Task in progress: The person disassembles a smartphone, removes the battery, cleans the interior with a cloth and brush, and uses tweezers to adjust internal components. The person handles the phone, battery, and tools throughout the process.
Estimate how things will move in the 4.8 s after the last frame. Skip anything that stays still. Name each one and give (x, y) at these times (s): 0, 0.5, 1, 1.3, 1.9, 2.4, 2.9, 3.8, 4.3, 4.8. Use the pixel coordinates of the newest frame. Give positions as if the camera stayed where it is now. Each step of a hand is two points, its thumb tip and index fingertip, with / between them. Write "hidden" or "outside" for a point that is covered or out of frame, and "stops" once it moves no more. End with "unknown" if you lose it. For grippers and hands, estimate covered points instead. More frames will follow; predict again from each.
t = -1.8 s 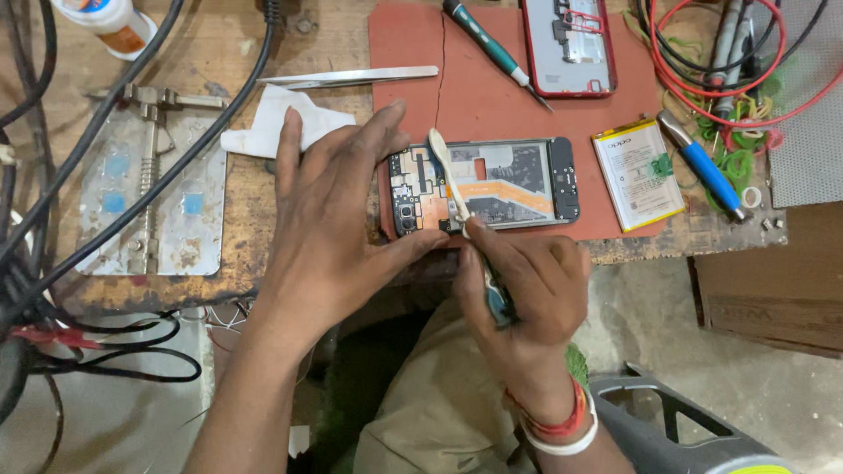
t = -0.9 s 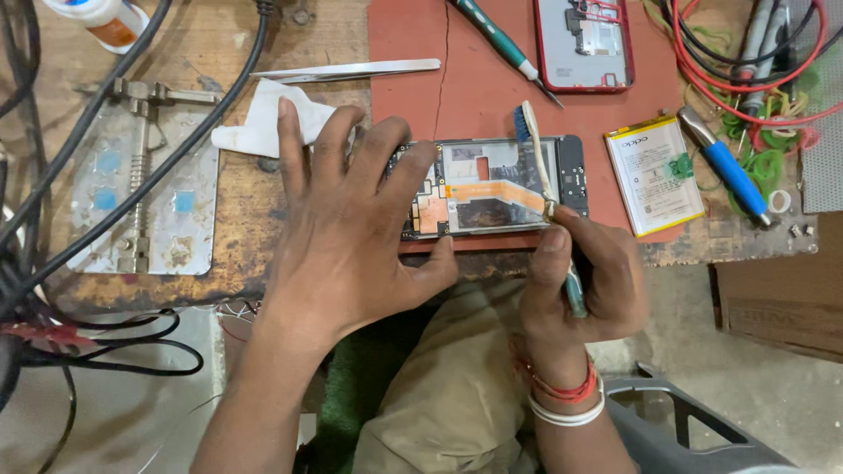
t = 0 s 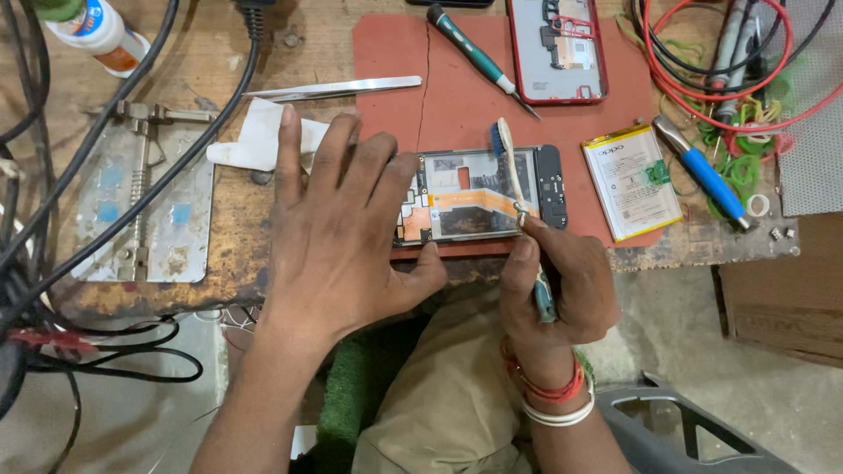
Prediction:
white and teal toothbrush: (522, 215) (483, 233) (548, 210) (493, 150) (531, 151) (468, 97) stops
metal tweezers: (336, 88) (336, 88) (336, 88) (336, 88) (336, 88) (483, 44) (520, 235) (517, 248) (522, 249) (536, 260)
left hand: (425, 245)/(402, 156) (432, 250)/(356, 109) (434, 250)/(391, 189) (431, 255)/(380, 161) (437, 258)/(384, 186) (435, 255)/(388, 196) (443, 258)/(390, 184) (443, 262)/(393, 191) (442, 264)/(391, 196) (445, 264)/(393, 177)
right hand: (531, 233)/(537, 222) (487, 255)/(494, 240) (545, 254)/(559, 234) (485, 230)/(491, 186) (360, 114)/(344, 72) (532, 76)/(485, 23) (480, 211)/(489, 186) (466, 225)/(470, 204) (476, 218)/(486, 208) (486, 225)/(497, 220)

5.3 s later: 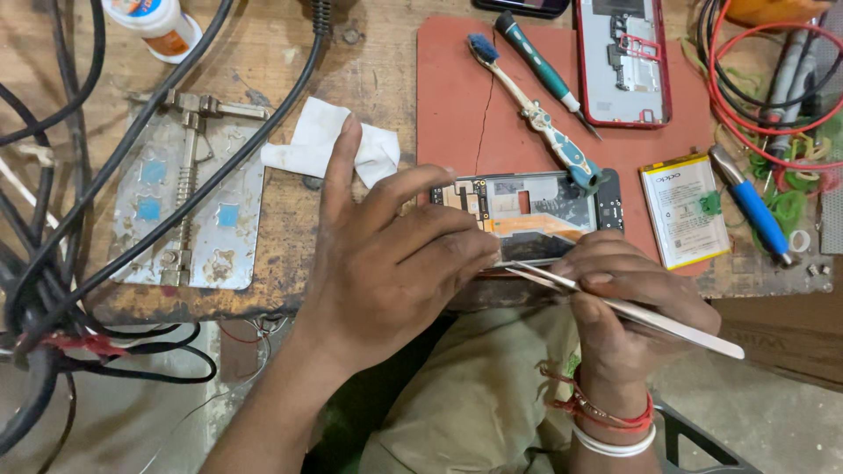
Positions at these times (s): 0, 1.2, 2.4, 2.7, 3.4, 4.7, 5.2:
metal tweezers: (626, 309) (634, 258) (585, 268) (580, 265) (576, 262) (573, 265) (578, 260)
left hand: (499, 259)/(483, 246) (490, 300)/(444, 288) (499, 275)/(459, 192) (498, 278)/(459, 196) stops
right hand: (577, 290)/(598, 276) (593, 231)/(617, 221) (545, 243)/(558, 226) (540, 243)/(554, 223) (539, 234)/(551, 216) (533, 236)/(549, 218) (538, 229)/(547, 218)

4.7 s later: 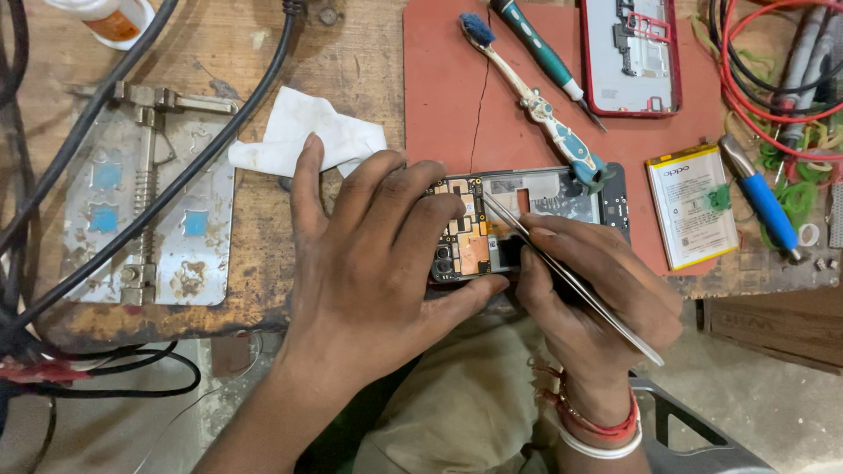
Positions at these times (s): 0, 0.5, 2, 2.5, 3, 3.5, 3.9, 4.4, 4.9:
metal tweezers: (573, 279) (578, 272) (591, 268) (585, 268) (589, 264) (602, 267) (588, 271) (595, 265) (597, 265)
right hand: (529, 242)/(547, 224) (534, 234)/(544, 224) (537, 232)/(555, 224) (537, 230)/(552, 223) (540, 229)/(554, 224) (552, 231)/(569, 224) (540, 235)/(558, 223) (546, 227)/(562, 216) (544, 226)/(561, 218)

